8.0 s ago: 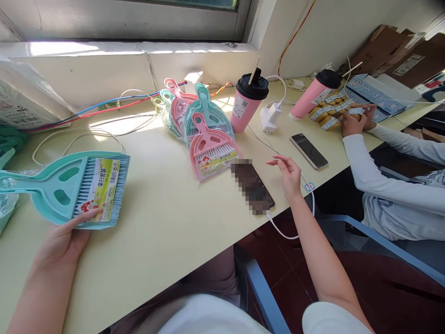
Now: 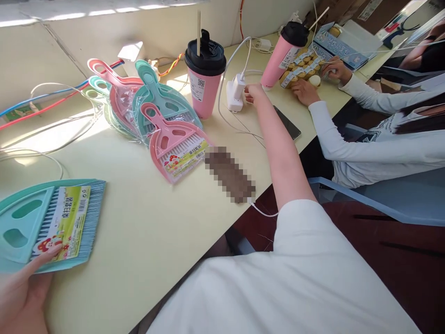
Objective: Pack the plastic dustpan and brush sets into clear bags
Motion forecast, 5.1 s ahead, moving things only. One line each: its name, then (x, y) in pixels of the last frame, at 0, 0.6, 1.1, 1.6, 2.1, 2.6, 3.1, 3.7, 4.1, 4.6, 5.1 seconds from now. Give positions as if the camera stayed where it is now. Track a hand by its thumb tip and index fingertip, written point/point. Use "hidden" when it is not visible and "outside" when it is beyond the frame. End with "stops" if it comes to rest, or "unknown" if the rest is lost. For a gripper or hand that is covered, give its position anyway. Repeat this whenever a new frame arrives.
teal dustpan and brush set: hidden (43, 228) (41, 228) (73, 219) (81, 209) (78, 205) (75, 210) (82, 213) (77, 232) (77, 230) (65, 218)

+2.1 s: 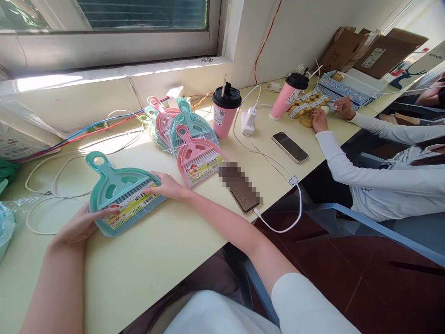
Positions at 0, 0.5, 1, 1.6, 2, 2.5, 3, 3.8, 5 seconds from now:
teal dustpan and brush set: (124, 196) (123, 192) (119, 197) (125, 198) (121, 211) (121, 209) (116, 198) (126, 192) (122, 211)
clear plastic bag: outside outside outside outside outside outside outside outside (30, 176)
right hand: (134, 197)/(136, 179) (137, 192)/(136, 174) (137, 194)/(138, 174) (133, 200)/(138, 181) (134, 211)/(135, 194) (136, 206)/(142, 192) (124, 205)/(134, 198) (137, 201)/(144, 193) (132, 211)/(137, 204)

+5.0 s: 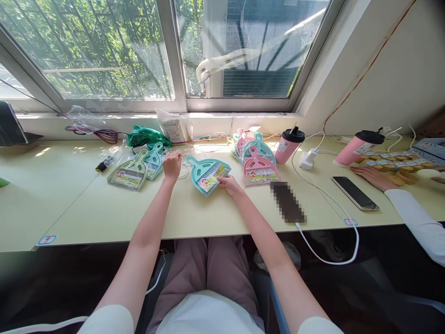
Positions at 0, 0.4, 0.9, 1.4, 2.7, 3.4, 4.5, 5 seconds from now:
teal dustpan and brush set: (209, 174) (210, 171) (217, 160) (219, 160) (225, 158) (233, 158) (231, 160) (228, 160)
clear plastic bag: (174, 148) (181, 137) (182, 138) (208, 158) (224, 161) (232, 163) (229, 164) (228, 164)
left hand: (181, 156)/(183, 157) (200, 156)/(202, 159) (192, 145)/(188, 140) (211, 161)/(211, 153) (219, 169)/(211, 161) (225, 179)/(222, 167) (233, 165)/(240, 165) (246, 164)/(247, 169)
right hand: (213, 177)/(216, 175) (214, 175)/(217, 172) (220, 170)/(222, 166) (222, 168)/(226, 167) (231, 164)/(232, 161) (239, 165)/(240, 164) (236, 166)/(238, 166) (236, 170)/(238, 169)

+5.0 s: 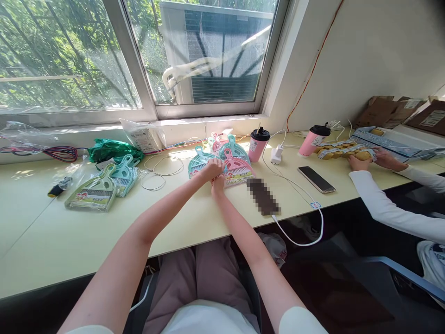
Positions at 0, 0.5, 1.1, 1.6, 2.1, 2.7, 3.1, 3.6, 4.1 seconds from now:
teal dustpan and brush set: (203, 166) (208, 161) (199, 166) (199, 169) (181, 167) (183, 174) (191, 172) (193, 174) (195, 169)
clear plastic bag: (204, 170) (209, 166) (198, 173) (200, 175) (181, 173) (183, 178) (192, 175) (194, 178) (195, 172)
left hand: (220, 168)/(222, 172) (201, 166)/(202, 166) (194, 175)/(196, 173) (197, 183)/(195, 176) (174, 179)/(170, 176) (178, 183)/(178, 179) (188, 185)/(187, 180) (187, 184)/(188, 181) (188, 177)/(189, 177)
right hand: (213, 175)/(214, 173) (215, 167)/(217, 171) (209, 172)/(210, 170) (208, 174)/(210, 173) (198, 175)/(196, 177) (197, 177)/(197, 178) (204, 170)/(203, 172) (203, 173)/(204, 169) (206, 169)/(207, 164)

